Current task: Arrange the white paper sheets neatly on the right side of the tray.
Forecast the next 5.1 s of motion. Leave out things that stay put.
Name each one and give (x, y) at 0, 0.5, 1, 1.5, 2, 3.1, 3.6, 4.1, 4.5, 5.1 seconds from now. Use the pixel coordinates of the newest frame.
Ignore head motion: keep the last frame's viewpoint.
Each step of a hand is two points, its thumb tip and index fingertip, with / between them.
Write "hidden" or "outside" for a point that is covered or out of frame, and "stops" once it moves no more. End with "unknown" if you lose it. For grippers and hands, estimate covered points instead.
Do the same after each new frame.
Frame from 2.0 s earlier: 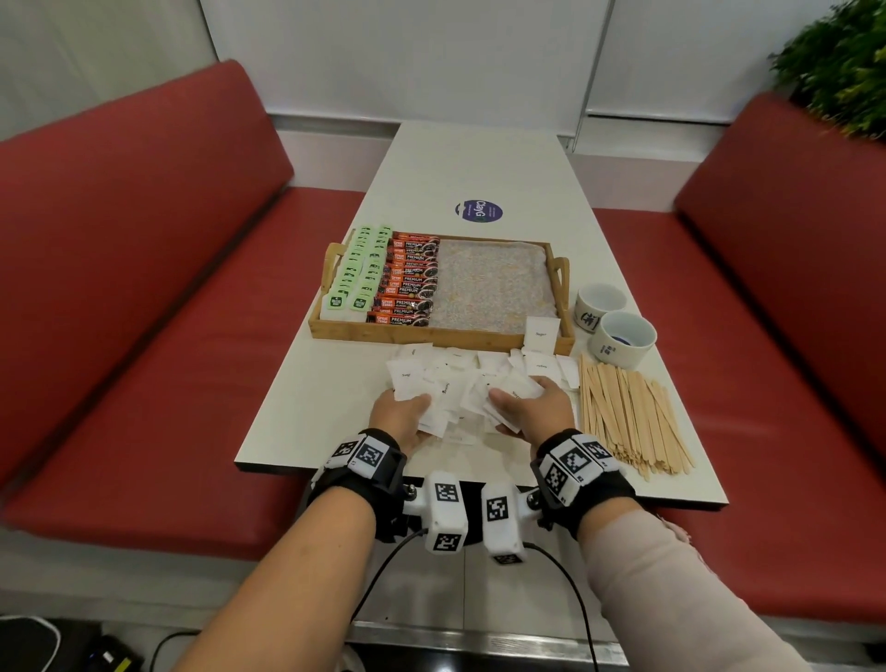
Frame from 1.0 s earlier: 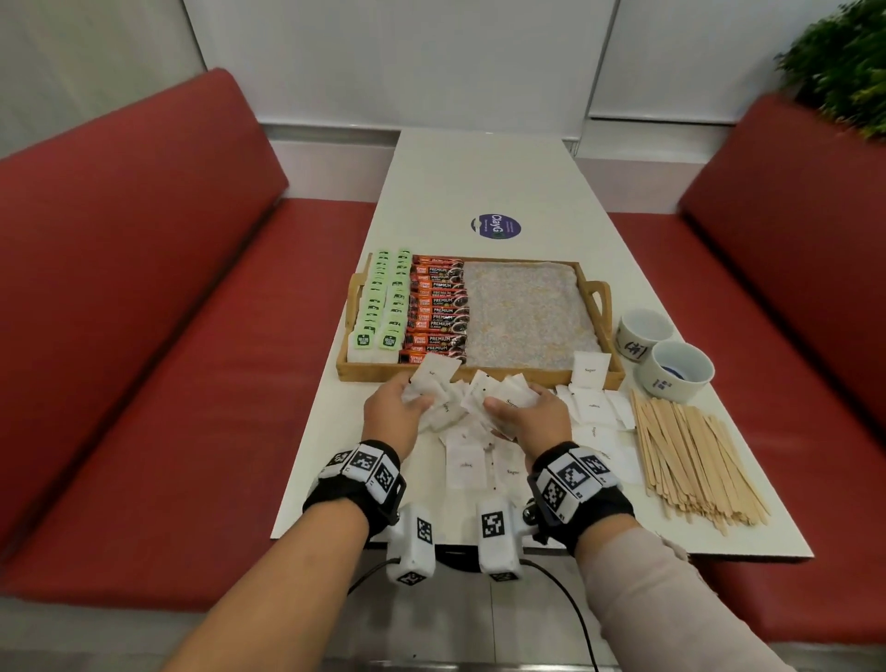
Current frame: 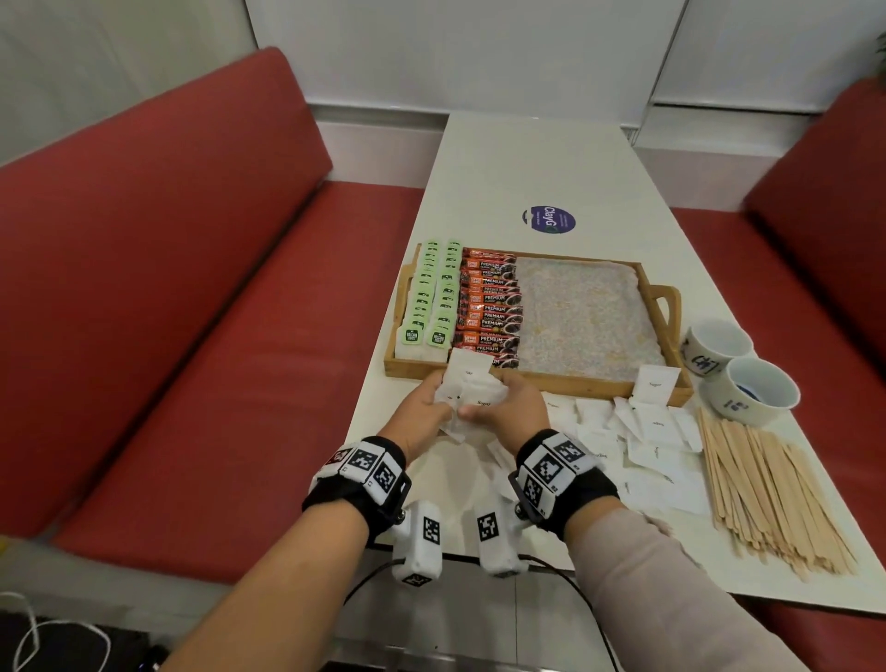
bunch of white paper packets: (468, 384) (462, 408) (463, 390) (468, 361) (467, 319) (522, 202) (499, 196) (495, 197) (494, 206) (489, 206)
white paper packet: hidden hidden hidden hidden hidden hidden (541, 201) (550, 237) (530, 264) (526, 262)
left hand: (447, 418)/(466, 374) (471, 438)/(469, 391) (461, 415)/(453, 373) (464, 346)/(481, 347) (470, 307)/(494, 310) (538, 189)/(539, 181) (515, 182)/(512, 181) (506, 185)/(497, 191) (502, 193)/(491, 201) (495, 197)/(494, 204)
right hand: (455, 413)/(473, 385) (459, 438)/(465, 398) (459, 417)/(476, 382) (468, 367)/(484, 345) (467, 323)/(496, 308) (553, 209)/(559, 184) (545, 206)/(551, 195) (561, 244)/(563, 235) (537, 274)/(541, 262) (532, 269)/(542, 261)

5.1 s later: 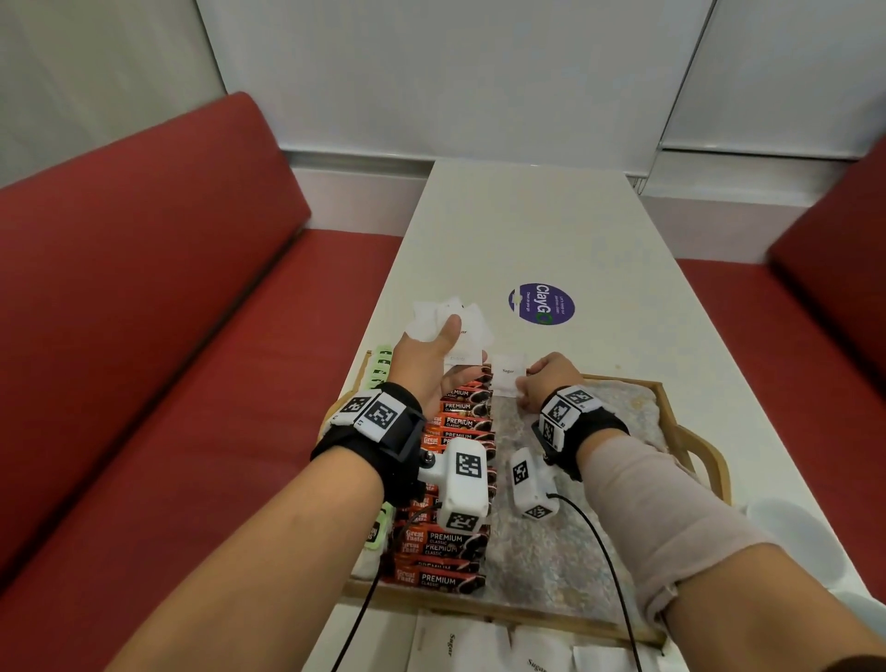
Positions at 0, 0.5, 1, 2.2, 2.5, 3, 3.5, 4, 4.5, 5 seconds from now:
bunch of white paper packets: (450, 324) (447, 327) (438, 324) (464, 342) (461, 341) (452, 343) (467, 344) (445, 340) stops
white paper packet: hidden hidden (500, 321) (514, 382) (513, 384) (509, 386) (509, 392) hidden hidden hidden
left hand: (456, 317)/(458, 317) (464, 319)/(460, 327) (448, 314)/(451, 315) (469, 337)/(470, 334) (462, 336)/(459, 332) (455, 338)/(457, 334) (471, 336)/(479, 334) (450, 333)/(454, 330) stops
right hand: (516, 383)/(529, 374) (467, 340)/(492, 337) (513, 325)/(517, 327) (531, 385)/(542, 390) (522, 393)/(533, 406) (523, 392)/(539, 407) (499, 337)/(494, 347) (532, 394)/(531, 397) (528, 391)/(528, 397) (520, 372)/(525, 382)

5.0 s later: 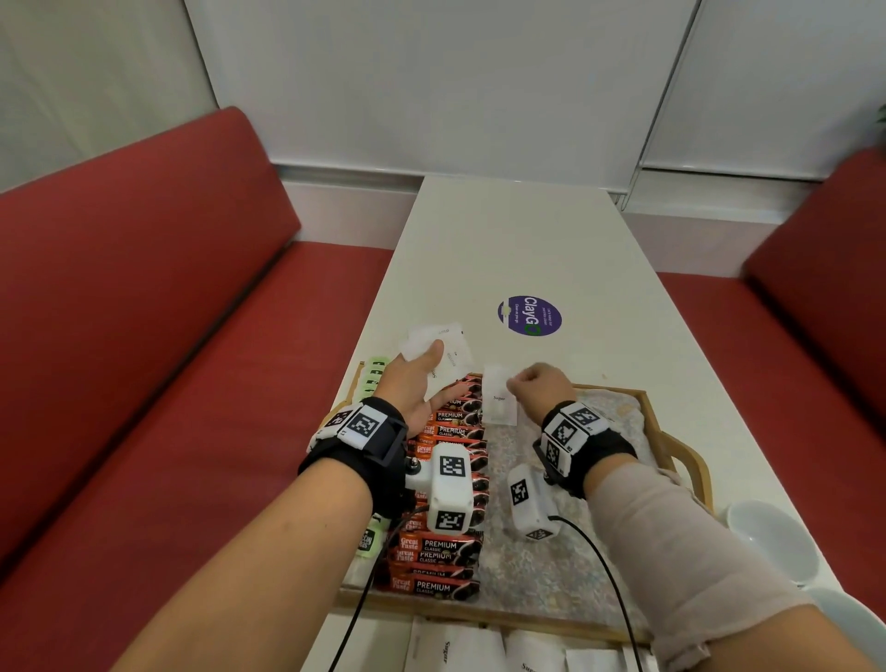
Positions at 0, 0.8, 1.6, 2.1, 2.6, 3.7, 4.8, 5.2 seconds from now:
white paper packet: hidden hidden (486, 357) (503, 402) (498, 410) (498, 419) hidden hidden
left hand: (443, 344)/(447, 342) (436, 336)/(443, 332) (450, 347)/(441, 334) (443, 348)/(433, 336) (443, 354)/(433, 343) (486, 394)/(493, 362) (439, 344)/(438, 334) (437, 349)/(436, 339)
right hand: (510, 381)/(515, 391) (473, 367)/(490, 352) (500, 360)/(506, 362) (512, 407)/(516, 410) (506, 414)/(514, 416) (453, 363)/(469, 363) (512, 417)/(519, 411) (507, 417)/(515, 409)

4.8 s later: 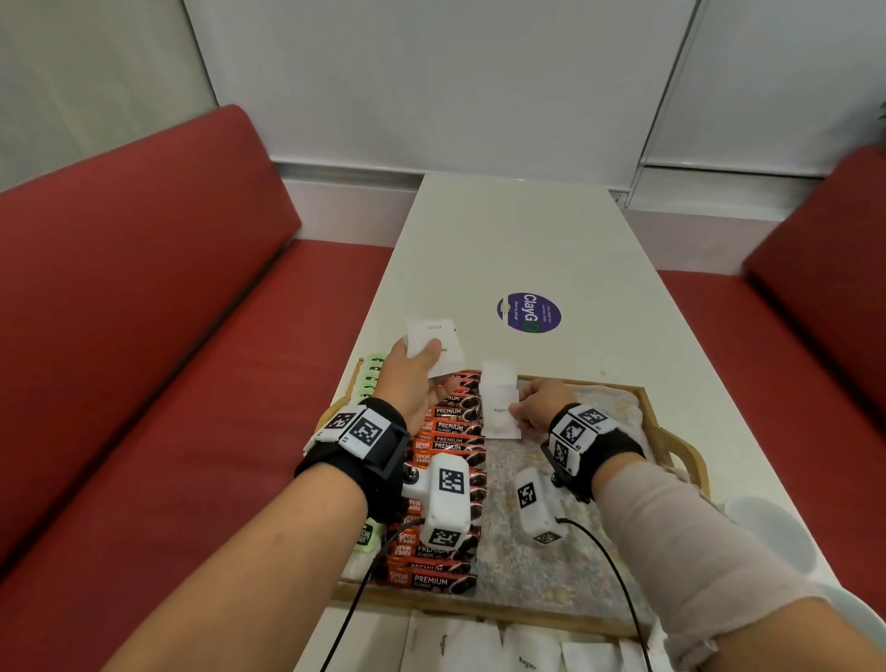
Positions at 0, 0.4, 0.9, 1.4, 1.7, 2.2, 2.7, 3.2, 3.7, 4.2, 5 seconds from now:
bunch of white paper packets: (435, 345) (433, 348) (445, 356) (426, 351) (426, 344) (450, 354) (433, 354) (432, 356) (443, 362) (430, 363) (427, 359)
white paper packet: hidden hidden hidden (468, 349) (465, 338) (487, 378) (513, 396) (499, 422) (499, 422) (501, 431) hidden
white paper packet: hidden hidden hidden hidden hidden hidden hidden hidden hidden (464, 364) (504, 424)
left hand: (437, 340)/(436, 330) (435, 345)/(435, 335) (452, 359)/(446, 341) (433, 343)/(428, 341) (436, 335)/(437, 332) (467, 371)/(457, 345) (437, 349)/(411, 342) (434, 351)/(412, 344) (434, 362)/(443, 353) (456, 360)/(451, 349) (416, 351)/(423, 355)
right hand: (511, 413)/(517, 407) (506, 413)/(513, 405) (502, 352)/(512, 357) (490, 336)/(494, 338) (489, 337)/(499, 341) (478, 355)/(487, 360) (525, 398)/(535, 401) (506, 423)/(519, 425) (501, 415)/(523, 421) (467, 368)/(489, 387) (514, 431)/(521, 435)

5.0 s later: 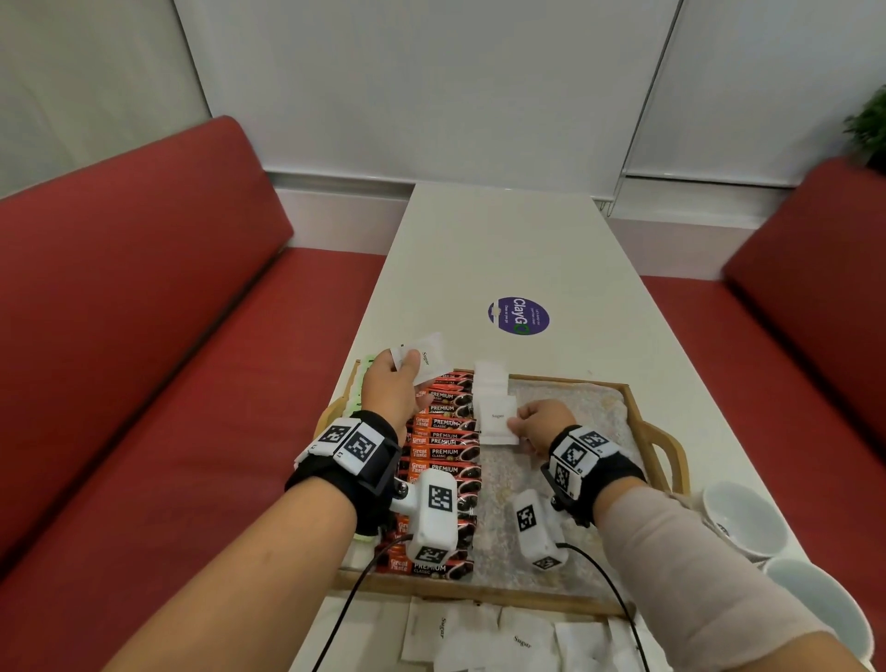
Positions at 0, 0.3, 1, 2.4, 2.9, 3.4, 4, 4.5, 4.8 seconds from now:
white paper packet: hidden hidden hidden (504, 422) (493, 440) stops
left hand: (413, 350)/(420, 353) (410, 352)/(418, 352) (428, 354)/(422, 355) (468, 377)/(459, 358) (454, 379)/(452, 364) (455, 386)/(452, 373) (448, 519)/(451, 491) (433, 646)/(447, 617) outside/(452, 589)
right hand: (506, 427)/(513, 430) (497, 428)/(507, 432) (459, 408)/(474, 400) (521, 406)/(526, 417) (504, 427)/(511, 429) (500, 415)/(515, 426) (497, 513)/(510, 525) (494, 660)/(494, 619) outside/(497, 625)

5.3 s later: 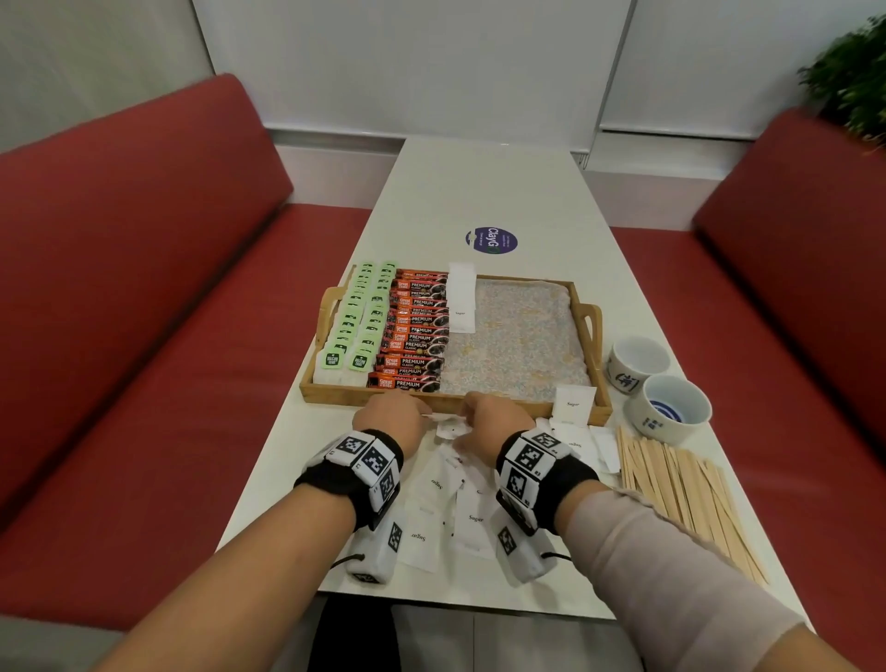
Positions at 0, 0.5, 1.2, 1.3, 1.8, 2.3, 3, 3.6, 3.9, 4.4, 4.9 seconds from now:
small bunch of white paper packets: (447, 425) (448, 385) (447, 334) (448, 329) (431, 314) (415, 288) (406, 275) (409, 279) (411, 279) (429, 287) (422, 284)
white paper packet: hidden hidden hidden hidden (472, 303) (473, 298) (463, 326) (462, 326) (463, 329) (460, 318) (460, 318)
left hand: (427, 414)/(432, 410) (413, 379)/(410, 395) (447, 327)/(455, 322) (453, 327)/(458, 319) (434, 311)/(439, 304) (412, 287)/(415, 282) (403, 274)/(405, 268) (405, 278)/(407, 275) (407, 278)/(409, 276) (429, 287)/(428, 279) (422, 284)/(424, 278)
right hand: (453, 440)/(460, 416) (483, 376)/(473, 363) (477, 318)/(473, 307) (475, 316)/(468, 305) (488, 294)/(479, 291) (489, 288)/(486, 294) (474, 337)/(474, 325) (456, 336)/(473, 326) (457, 333)/(481, 330) (434, 286)/(443, 272) (465, 275)/(465, 277)

